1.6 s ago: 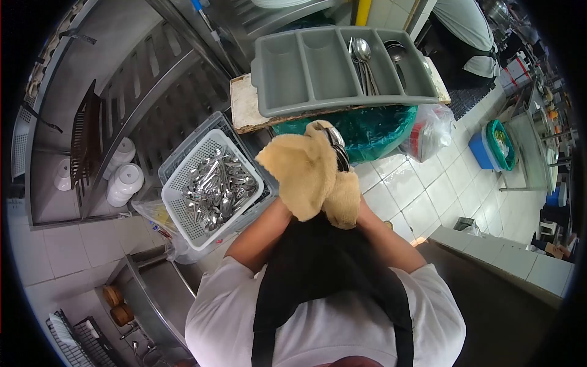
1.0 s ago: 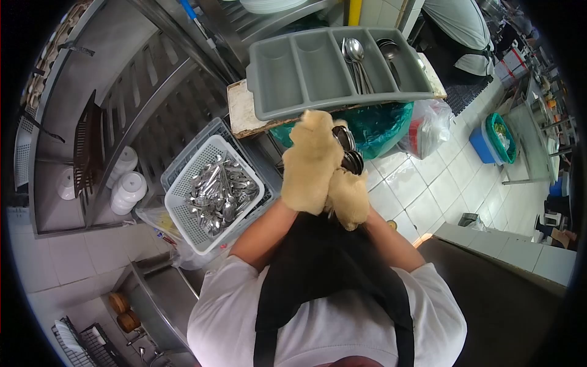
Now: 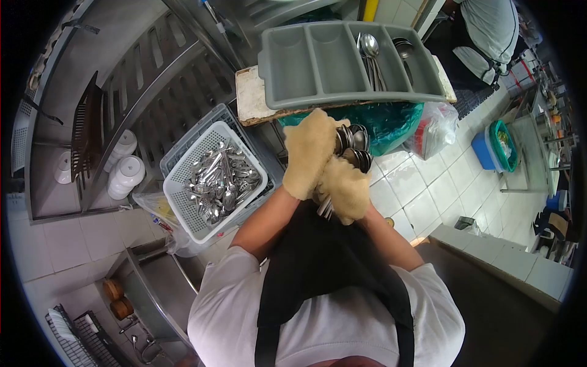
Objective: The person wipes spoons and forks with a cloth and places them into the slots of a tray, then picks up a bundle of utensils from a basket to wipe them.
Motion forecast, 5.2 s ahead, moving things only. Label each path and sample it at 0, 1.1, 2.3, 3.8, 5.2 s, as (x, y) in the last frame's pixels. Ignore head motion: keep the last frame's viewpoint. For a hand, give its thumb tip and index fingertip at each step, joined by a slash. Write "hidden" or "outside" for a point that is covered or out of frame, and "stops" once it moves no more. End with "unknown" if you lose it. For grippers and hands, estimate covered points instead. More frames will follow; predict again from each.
tan cloth: (323, 167) (308, 148) (325, 150) (322, 151) (322, 163)
bundle of spoons and forks: (351, 154) (363, 152) (360, 141) (365, 139) (347, 145)
steel spoon: hidden (324, 145) (288, 68) stops
steel spoon: hidden hidden hidden (303, 92) (289, 63)
left hand: (332, 129)/(332, 121) (303, 106)/(305, 94) (335, 110)/(328, 93) (324, 117)/(322, 115) (331, 128)/(320, 115)
right hand: (334, 178)/(330, 165) (345, 188)/(340, 169) (342, 181)/(340, 161) (334, 171)/(332, 152) (326, 181)/(322, 164)

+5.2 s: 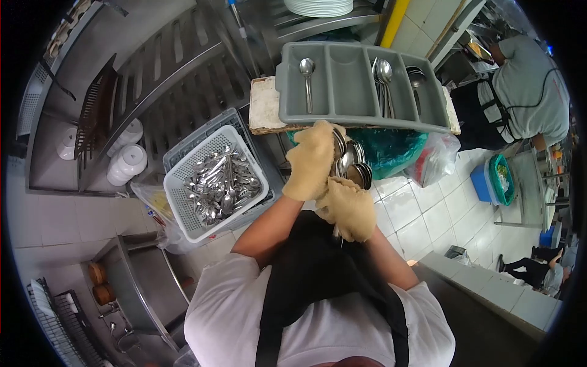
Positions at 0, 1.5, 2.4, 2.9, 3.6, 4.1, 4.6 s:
tan cloth: (327, 182) (317, 181) (276, 199) (309, 175) (333, 170) (334, 176) (323, 179)
bundle of spoons and forks: (352, 167) (366, 167) (405, 161) (356, 164) (365, 154) (358, 154) (350, 160)
steel spoon: hidden (332, 171) (376, 129) (326, 165) (305, 99) (307, 81) (307, 81)
left hand: (339, 149)/(330, 135) (317, 149)/(322, 138) (178, 154)/(182, 141) (287, 122)/(306, 115) (346, 139)/(345, 133) (343, 158)/(342, 143) (331, 139)/(330, 123)
right hand: (327, 199)/(326, 183) (354, 208)/(352, 190) (371, 197)/(377, 175) (325, 203)/(327, 180) (346, 180)/(350, 161) (332, 191)/(338, 168) (329, 200)/(331, 179)

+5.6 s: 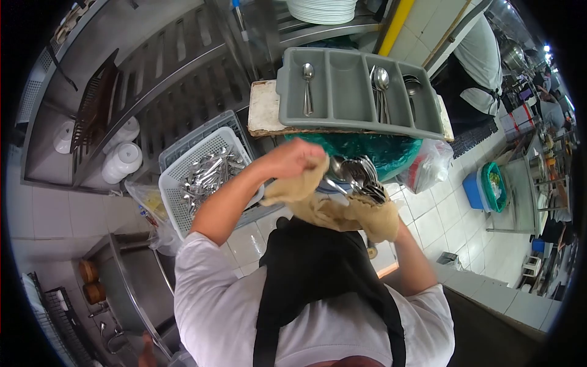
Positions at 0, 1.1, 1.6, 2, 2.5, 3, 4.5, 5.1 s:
tan cloth: (330, 206) (286, 200) (332, 189) (333, 177) (327, 181) (345, 192) (360, 208) (356, 193)
bundle of spoons and forks: (361, 180) (329, 170) (371, 164) (366, 158) (356, 168) (361, 173) (381, 184) (384, 172)
steel spoon: (333, 184) (290, 159) (309, 125) (315, 102) (311, 89) stops
left hand: (315, 168)/(323, 165) (268, 152)/(274, 141) (336, 159)/(342, 164) (336, 147)/(337, 147) (327, 157)/(323, 143) (330, 144)/(341, 131) (331, 173)/(344, 167) (336, 150)/(341, 142)
right hand: (353, 215)/(349, 200) (317, 211)/(312, 193) (339, 191)/(343, 173) (344, 187)/(349, 172) (339, 214)/(341, 190) (367, 200)/(358, 185) (372, 217)/(373, 193) (384, 196)/(372, 185)

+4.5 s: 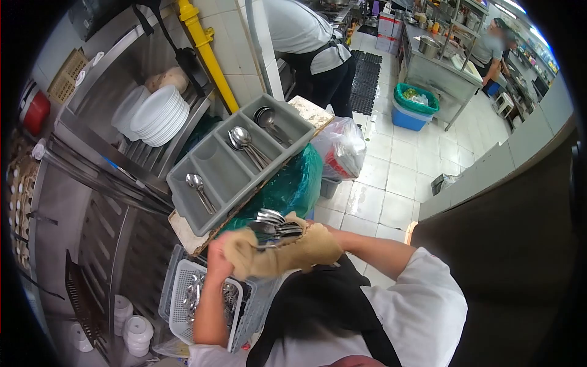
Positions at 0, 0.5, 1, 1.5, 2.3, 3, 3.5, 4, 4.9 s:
tan cloth: (280, 253) (265, 247) (245, 246) (264, 240) (257, 241) (278, 240) (263, 244) (245, 243) (280, 239)
bundle of spoons and forks: (277, 225) (270, 216) (260, 245) (271, 208) (268, 213) (283, 215) (271, 224) (278, 220) (275, 207)
steel spoon: (264, 246) (254, 243) (241, 249) (240, 224) (204, 204) (194, 194) stops
steel fork: hidden hidden hidden hidden hidden hidden hidden (245, 221) (241, 197)
left hand: (241, 248)/(245, 237) (229, 232)/(227, 224) (206, 228)/(208, 222) (239, 227)/(237, 220) (218, 218)/(227, 213) (259, 226)/(256, 219) (233, 225)/(233, 219) (207, 210)/(209, 207) (262, 218)/(261, 210)
right hand: (292, 253)/(278, 236) (284, 232)/(272, 231) (259, 262)/(254, 246) (261, 245)/(258, 230) (270, 245)/(262, 234) (286, 255)/(281, 246) (281, 256)/(275, 246) (281, 241)/(273, 236) (276, 241)/(268, 227)

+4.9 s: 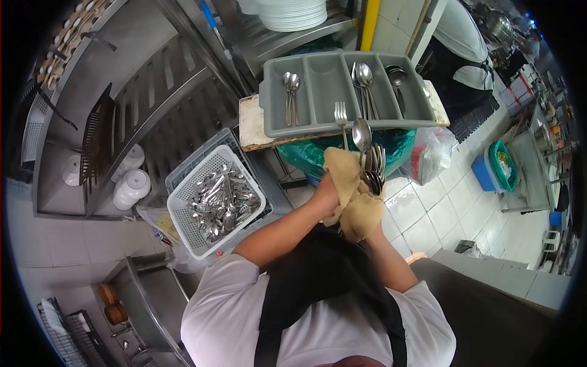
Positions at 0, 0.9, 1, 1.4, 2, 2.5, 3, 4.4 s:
tan cloth: (352, 195) (345, 216) (347, 210) (337, 222) (316, 175) (336, 188) (332, 186) (332, 181)
bundle of spoons and forks: (371, 163) (354, 197) (360, 188) (350, 197) (350, 184) (355, 162) (349, 165) (356, 162)
steel fork: (344, 130) (327, 96) stops
steel spoon: hidden hidden hidden hidden (315, 175) (298, 131) (287, 93) (287, 93)
left hand: (350, 164)/(352, 155) (324, 197)/(333, 194) (321, 190)/(329, 183) (309, 209)/(314, 206) (287, 123)/(293, 123) (329, 163)/(334, 154) (329, 147)/(333, 143) (333, 157)/(337, 156)
right hand: (348, 194)/(351, 177) (360, 226)/(357, 214) (360, 221)/(357, 207) (359, 223)/(355, 207) (338, 200)/(335, 188) (340, 183)/(341, 169) (334, 205)/(332, 186) (339, 192)/(331, 179)

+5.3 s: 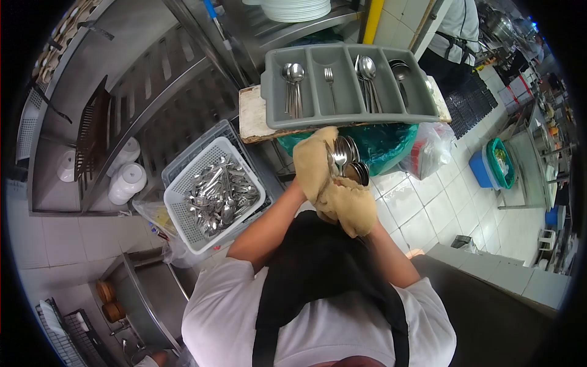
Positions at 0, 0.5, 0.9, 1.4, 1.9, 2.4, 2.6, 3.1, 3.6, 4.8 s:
tan cloth: (332, 185) (332, 190) (330, 191) (334, 188) (336, 188) (354, 176) (352, 179) (333, 172) (326, 167) (358, 173)
bundle of spoons and forks: (348, 162) (350, 170) (346, 174) (355, 165) (358, 159) (372, 151) (374, 160) (363, 165) (358, 164) (377, 149)
steel fork: hidden (326, 150) (322, 143) (318, 132) (328, 140) (337, 88) stops
steel fork: hidden hidden hidden hidden hidden hidden hidden (339, 154) (333, 149) (336, 85)
left hand: (333, 159)/(336, 146) (329, 161)/(331, 152) (324, 149)/(326, 144) (336, 148)/(336, 141) (337, 145)/(336, 140) (356, 124)/(358, 129) (334, 136)/(348, 132) (308, 116)/(321, 114) (313, 108)/(318, 104) (357, 126)/(359, 126)
right hand: (332, 208)/(332, 189) (332, 213)/(330, 194) (328, 213)/(326, 198) (333, 208)/(329, 194) (332, 213)/(334, 198) (351, 178)/(353, 164) (351, 191)/(353, 178) (336, 200)/(338, 186) (338, 198)/(340, 183) (352, 181)/(355, 170)

